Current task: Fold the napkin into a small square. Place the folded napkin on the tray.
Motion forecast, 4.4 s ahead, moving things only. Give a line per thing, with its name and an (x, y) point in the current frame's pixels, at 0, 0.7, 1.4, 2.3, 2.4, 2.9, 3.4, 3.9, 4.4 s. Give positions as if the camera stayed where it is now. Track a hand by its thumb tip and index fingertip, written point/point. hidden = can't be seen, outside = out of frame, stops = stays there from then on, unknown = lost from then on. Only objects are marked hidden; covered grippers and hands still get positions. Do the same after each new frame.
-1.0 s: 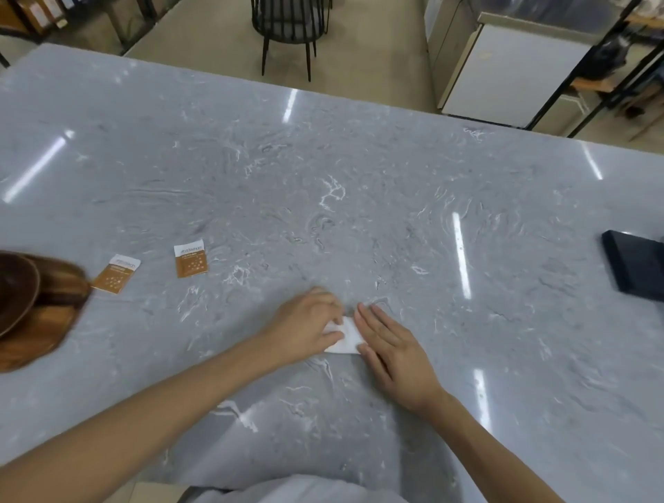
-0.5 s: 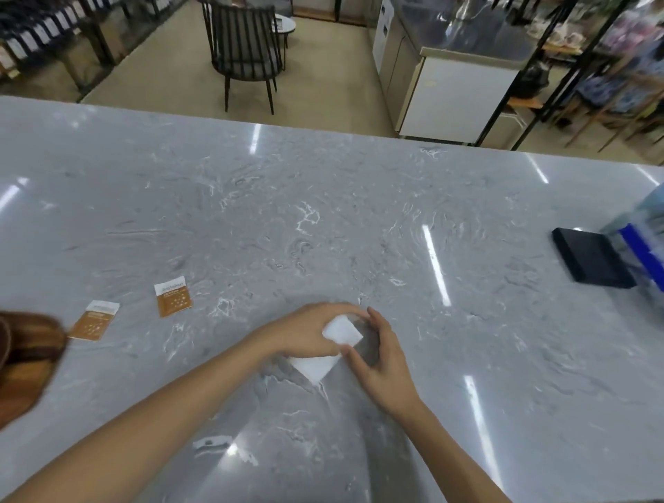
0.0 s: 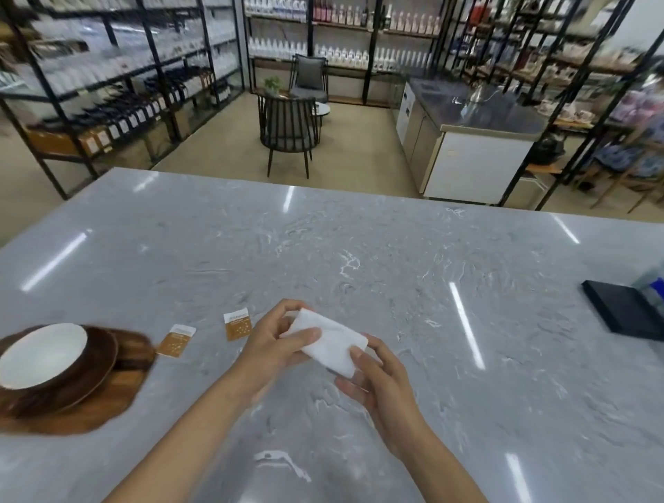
white folded napkin: (327, 341) outside outside outside outside outside outside outside outside
left hand: (323, 337)/(312, 318) outside outside outside outside/(5, 345) outside/(8, 353) outside/(20, 343) outside/(28, 335) outside/(27, 302)
right hand: (351, 351)/(348, 341) (159, 499)/(163, 473) outside outside outside outside outside outside outside

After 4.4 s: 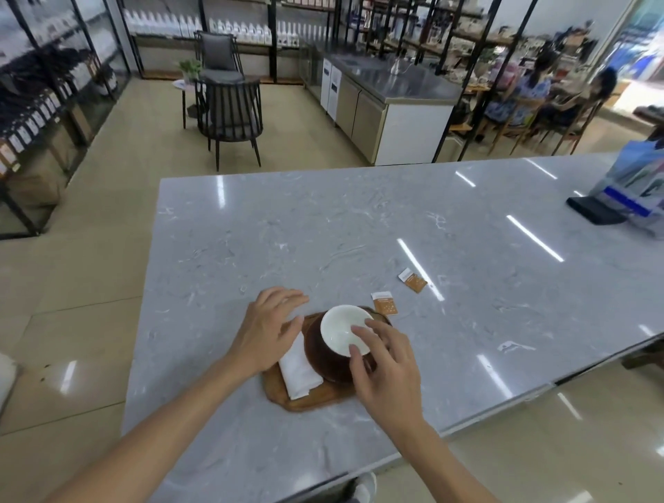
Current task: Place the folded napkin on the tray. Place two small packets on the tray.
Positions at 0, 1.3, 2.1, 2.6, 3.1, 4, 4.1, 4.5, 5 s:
orange and white packet: (384, 303) (385, 279) (388, 264) (393, 277) (421, 299) (419, 340) (413, 341) (396, 342) (390, 340)
orange and white packet: (413, 280) (413, 280) (410, 281) (425, 275) (440, 299) (427, 339) (419, 340) (399, 340) (393, 338)
left hand: (300, 316)/(305, 299) (388, 279)/(383, 274) (393, 262)/(390, 256) (394, 278)/(391, 266) (424, 302)/(424, 290) (424, 358)/(413, 348) (416, 360)/(410, 353) (404, 363)/(399, 355) (414, 364)/(398, 353)
right hand: (356, 349)/(355, 331) (389, 270)/(390, 276) (416, 283)/(416, 271) (430, 274)/(428, 272) (444, 299)/(442, 296) (431, 328)/(426, 332) (424, 329)/(420, 333) (400, 330)/(400, 335) (399, 333)/(386, 325)

